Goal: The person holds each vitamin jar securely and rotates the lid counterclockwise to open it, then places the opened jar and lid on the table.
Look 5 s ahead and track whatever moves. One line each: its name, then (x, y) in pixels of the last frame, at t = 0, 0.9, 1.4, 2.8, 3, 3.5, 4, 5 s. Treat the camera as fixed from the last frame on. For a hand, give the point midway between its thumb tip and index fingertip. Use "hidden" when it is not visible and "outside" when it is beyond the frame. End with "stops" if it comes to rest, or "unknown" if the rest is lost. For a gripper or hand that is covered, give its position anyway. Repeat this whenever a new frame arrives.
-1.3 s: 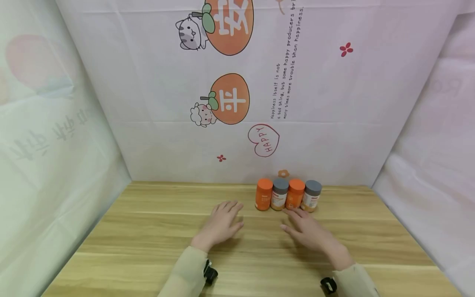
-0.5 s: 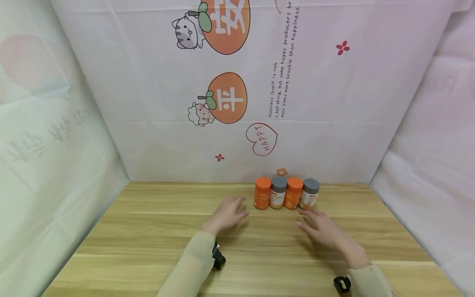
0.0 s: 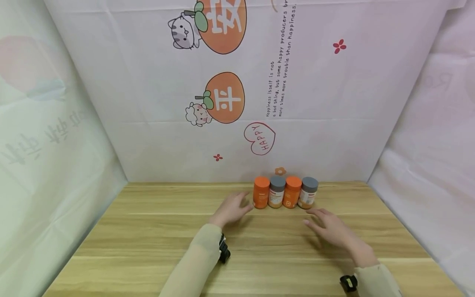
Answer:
orange vitamin jar: (260, 196) (261, 195) (261, 195) (257, 195) (255, 195) (252, 196) (248, 198) (241, 206)
orange jar lid: (262, 182) (262, 182) (262, 182) (259, 181) (258, 181) (258, 181) (256, 183) (251, 196)
left hand: (256, 198) (265, 196) (267, 196) (263, 193) (262, 193) (259, 195) (255, 197) (248, 211)
right hand: (310, 215) (322, 215) (324, 215) (311, 215) (308, 215) (300, 213) (290, 211) (272, 209)

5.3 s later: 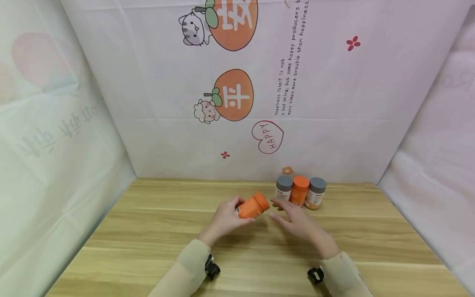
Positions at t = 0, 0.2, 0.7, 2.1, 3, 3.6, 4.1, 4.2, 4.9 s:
orange vitamin jar: (249, 210) (250, 211) (250, 215) (256, 220) stops
orange jar lid: (261, 201) (262, 204) (263, 208) (270, 214) stops
left hand: (255, 213) (256, 215) (258, 219) (263, 223) stops

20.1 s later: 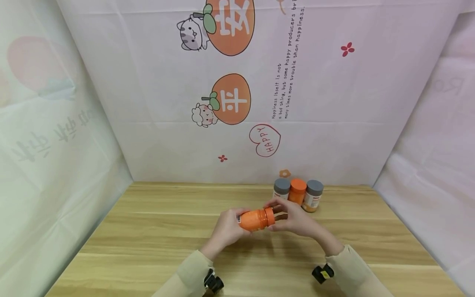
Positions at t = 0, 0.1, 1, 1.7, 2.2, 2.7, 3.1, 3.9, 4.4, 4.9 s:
orange vitamin jar: (251, 220) (251, 220) (250, 217) (242, 213) (236, 212) (229, 210) (224, 208) (215, 205) (211, 203) (208, 200)
orange jar lid: (270, 216) (270, 216) (273, 212) (278, 212) (287, 212) (295, 212) (300, 211) (314, 211) (320, 210) (325, 209)
left hand: (258, 224) (258, 224) (257, 220) (251, 217) (243, 215) (238, 213) (233, 211) (222, 207) (218, 206) (215, 203)
right hand: (271, 217) (271, 217) (275, 211) (281, 212) (289, 210) (296, 211) (302, 211) (315, 209) (321, 208) (326, 207)

